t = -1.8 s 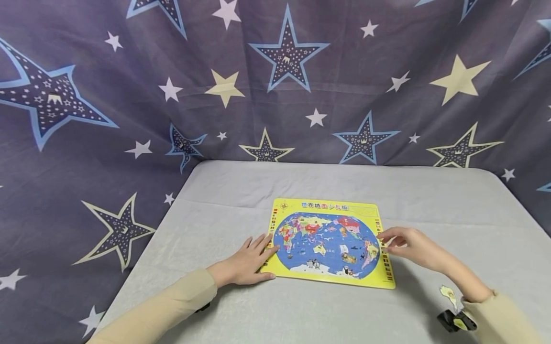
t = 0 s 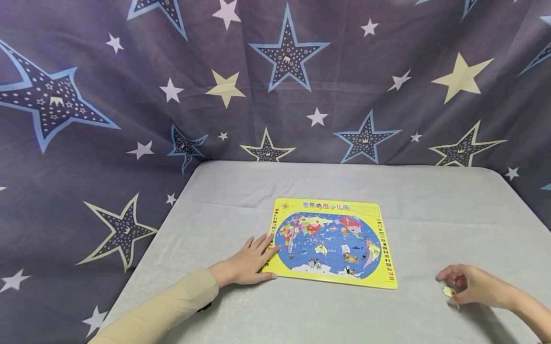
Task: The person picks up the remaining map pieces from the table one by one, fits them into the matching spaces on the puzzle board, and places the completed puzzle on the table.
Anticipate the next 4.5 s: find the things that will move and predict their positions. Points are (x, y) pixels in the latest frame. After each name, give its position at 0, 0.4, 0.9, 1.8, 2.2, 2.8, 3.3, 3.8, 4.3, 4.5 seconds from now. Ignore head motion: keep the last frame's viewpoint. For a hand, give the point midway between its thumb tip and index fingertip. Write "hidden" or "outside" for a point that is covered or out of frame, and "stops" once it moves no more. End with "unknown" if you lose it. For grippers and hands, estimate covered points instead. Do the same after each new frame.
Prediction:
pale yellow South America puzzle piece: (450, 293) (450, 293) (451, 294) (452, 296) (452, 295) (434, 278) (407, 263) (390, 253) (379, 250) (377, 250)
right hand: (437, 289) (437, 291) (437, 292) (439, 293) (436, 288) (418, 271) (399, 257) (384, 247) (374, 243) (371, 243)

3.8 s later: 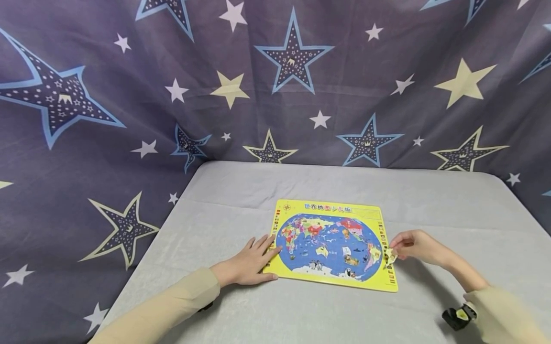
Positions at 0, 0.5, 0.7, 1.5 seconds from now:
pale yellow South America puzzle piece: (391, 255) (380, 253) stops
right hand: (385, 250) (375, 245) (373, 245) (366, 251)

